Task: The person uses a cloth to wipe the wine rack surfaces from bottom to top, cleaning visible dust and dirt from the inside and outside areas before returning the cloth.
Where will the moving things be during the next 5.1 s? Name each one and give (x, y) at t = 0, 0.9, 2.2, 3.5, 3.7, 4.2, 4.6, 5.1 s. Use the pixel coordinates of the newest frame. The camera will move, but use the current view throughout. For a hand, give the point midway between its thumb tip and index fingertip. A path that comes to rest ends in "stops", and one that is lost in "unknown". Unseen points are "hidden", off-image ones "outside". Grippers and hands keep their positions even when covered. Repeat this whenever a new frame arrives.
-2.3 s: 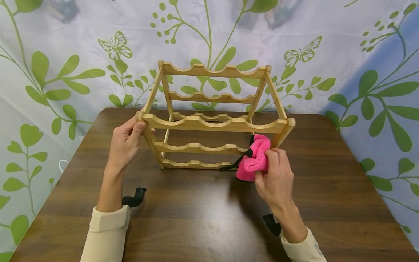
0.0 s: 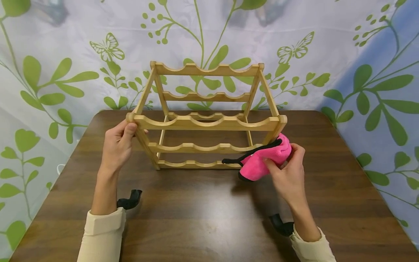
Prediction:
wooden wine rack: (207, 117) (207, 118) (207, 119) (210, 121) (214, 122) (209, 122) stops
pink cloth with black trim: (264, 158) (296, 147) (312, 147) (290, 162) (262, 165) (245, 165) (254, 153) (266, 140)
left hand: (142, 121) (132, 112) (250, 128) (220, 139) (214, 138) (204, 137) (201, 138) (196, 137)
right hand: (280, 151) (313, 140) (328, 140) (305, 161) (274, 164) (252, 164) (263, 152) (275, 136)

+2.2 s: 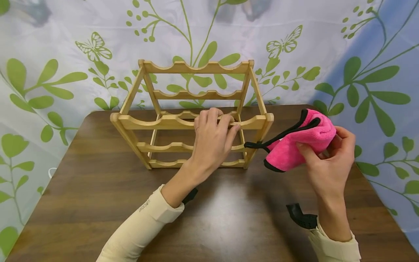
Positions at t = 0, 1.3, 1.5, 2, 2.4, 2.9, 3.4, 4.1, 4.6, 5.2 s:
pink cloth with black trim: (301, 141) (276, 157) (248, 161) (232, 162) (242, 149) (254, 135) (261, 131) (265, 128) (263, 128) (256, 135)
left hand: (239, 125) (208, 136) (202, 135) (192, 135) (189, 136) (184, 136) (184, 135) (192, 139) (212, 157) (210, 158)
right hand: (316, 134) (291, 155) (260, 159) (239, 160) (251, 147) (263, 131) (269, 123) (273, 118) (269, 120) (259, 130)

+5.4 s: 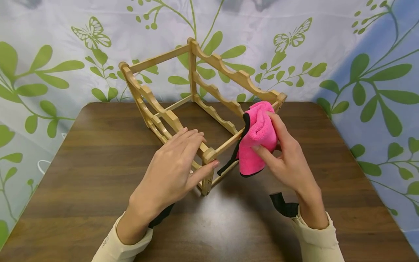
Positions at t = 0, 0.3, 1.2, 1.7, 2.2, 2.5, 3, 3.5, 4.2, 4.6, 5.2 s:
wooden wine rack: (198, 114) (197, 114) (195, 114) (194, 114) (193, 114) (191, 114) (192, 114) (190, 113) (190, 113) (187, 112) (183, 109)
pink cloth with black trim: (257, 138) (244, 147) (231, 146) (249, 135) (260, 129) (262, 129) (297, 117) (274, 125) (264, 134) (261, 136) (244, 148)
left hand: (214, 155) (212, 153) (204, 152) (200, 154) (193, 153) (188, 159) (193, 155) (242, 139) (233, 135) (226, 136) (211, 131)
right hand: (261, 132) (247, 142) (233, 144) (253, 131) (263, 124) (269, 123) (309, 108) (282, 112) (275, 120) (270, 125) (253, 135)

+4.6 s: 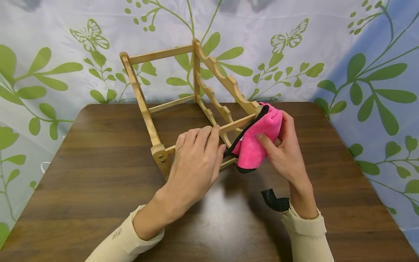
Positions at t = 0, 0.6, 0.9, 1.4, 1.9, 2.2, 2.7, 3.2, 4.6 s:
wooden wine rack: (185, 112) (180, 109) (178, 109) (176, 109) (176, 109) (173, 110) stops
pink cloth with black trim: (259, 136) (242, 148) (235, 149) (229, 155) (229, 157) (228, 162) (232, 164) (261, 131) (248, 132)
left hand: (224, 136) (208, 131) (203, 131) (196, 131) (195, 131) (190, 132) (188, 132) (182, 132) (184, 131)
right hand: (267, 125) (251, 135) (246, 139) (239, 145) (240, 147) (236, 152) (238, 152) (271, 122) (257, 128)

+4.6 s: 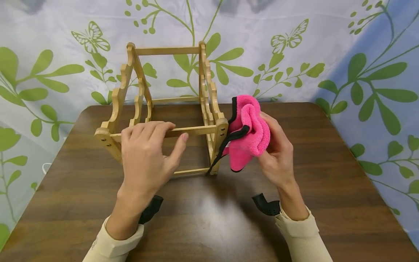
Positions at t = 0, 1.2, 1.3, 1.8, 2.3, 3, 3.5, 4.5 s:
pink cloth with black trim: (247, 132) (240, 140) (237, 141) (233, 145) (233, 143) (227, 144) (224, 143) (219, 139)
left hand: (183, 131) (190, 142) (190, 143) (187, 143) (185, 144) (177, 141) (175, 140) (209, 147)
right hand: (257, 128) (244, 135) (241, 137) (234, 140) (233, 137) (231, 139) (232, 136) (219, 140)

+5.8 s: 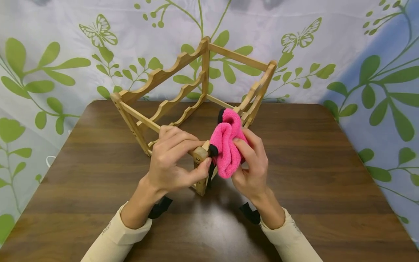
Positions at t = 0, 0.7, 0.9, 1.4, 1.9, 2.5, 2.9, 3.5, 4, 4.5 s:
wooden wine rack: (196, 114) (199, 115) (199, 115) (201, 115) (203, 114) (206, 116) (207, 117) (207, 117) (212, 118) (211, 119)
pink cloth with black trim: (227, 143) (236, 137) (240, 136) (241, 135) (244, 134) (249, 133) (249, 136) (285, 124) (283, 122) (264, 127)
left hand: (210, 153) (206, 153) (204, 152) (198, 151) (188, 147) (175, 147) (166, 146) (181, 143) (175, 143) (174, 142)
right hand: (234, 146) (244, 138) (245, 136) (249, 132) (251, 129) (255, 130) (259, 132) (294, 126) (290, 117) (271, 127)

